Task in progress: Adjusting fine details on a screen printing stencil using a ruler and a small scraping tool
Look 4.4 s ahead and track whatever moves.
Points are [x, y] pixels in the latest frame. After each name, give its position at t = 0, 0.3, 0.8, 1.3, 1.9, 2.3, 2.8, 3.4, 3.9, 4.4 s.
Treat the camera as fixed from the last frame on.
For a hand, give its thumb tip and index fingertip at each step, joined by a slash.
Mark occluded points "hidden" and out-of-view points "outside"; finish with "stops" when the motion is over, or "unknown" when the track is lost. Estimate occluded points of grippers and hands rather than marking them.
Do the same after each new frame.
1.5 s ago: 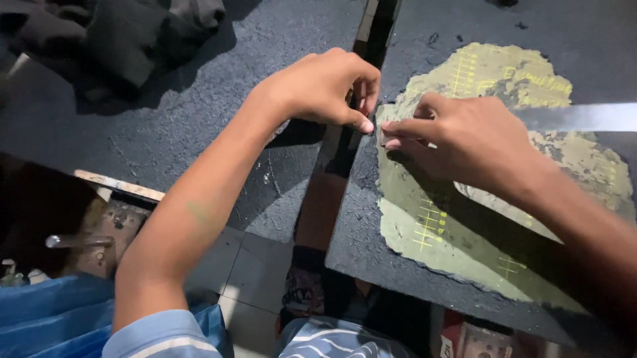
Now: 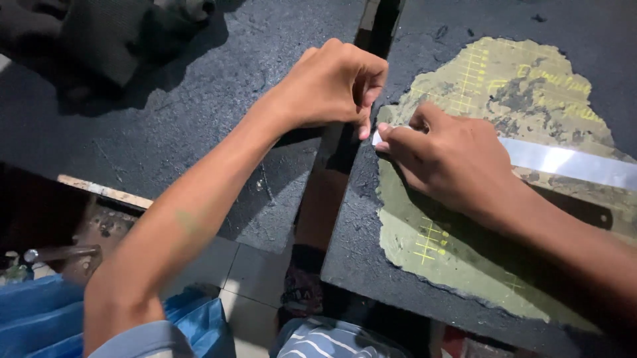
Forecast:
steel ruler: [518, 153] [532, 164] [508, 149] [516, 163] [525, 139] [524, 116] [492, 153] [520, 139] [503, 149] [517, 127]
left hand: [359, 105]/[360, 108] [357, 118]/[356, 106] [350, 105]/[361, 90] [356, 124]/[354, 101] [355, 122]/[354, 104] [353, 115]/[354, 105] [355, 114]/[361, 104] [353, 110]/[358, 106] [354, 118]/[359, 101] [350, 107]/[357, 107]
right hand: [380, 152]/[383, 133] [400, 130]/[400, 118] [382, 145]/[383, 131] [381, 138]/[388, 128] [396, 119]/[402, 119] [384, 132]/[413, 148] [370, 136]/[394, 153] [383, 132]/[409, 153] [387, 124]/[409, 145] [373, 124]/[406, 150]

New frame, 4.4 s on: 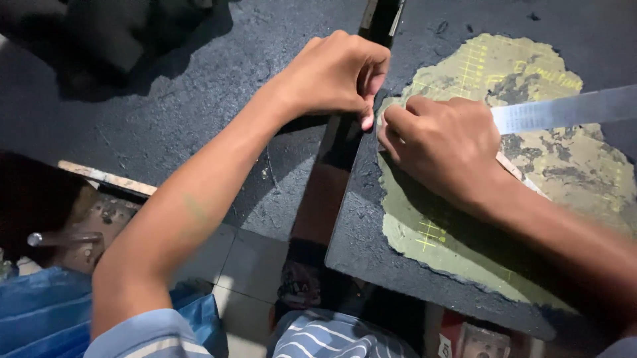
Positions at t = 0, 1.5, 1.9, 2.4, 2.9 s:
steel ruler: [518, 118] [510, 144] [533, 119] [536, 159] [529, 185]
left hand: [357, 97]/[365, 97] [357, 99]/[372, 98] [356, 103]/[371, 99] [356, 105]/[371, 98] [360, 113]/[367, 95]
right hand: [378, 115]/[410, 141] [384, 142]/[404, 161] [388, 143]/[418, 137] [426, 191]/[393, 163] [416, 200]/[385, 162]

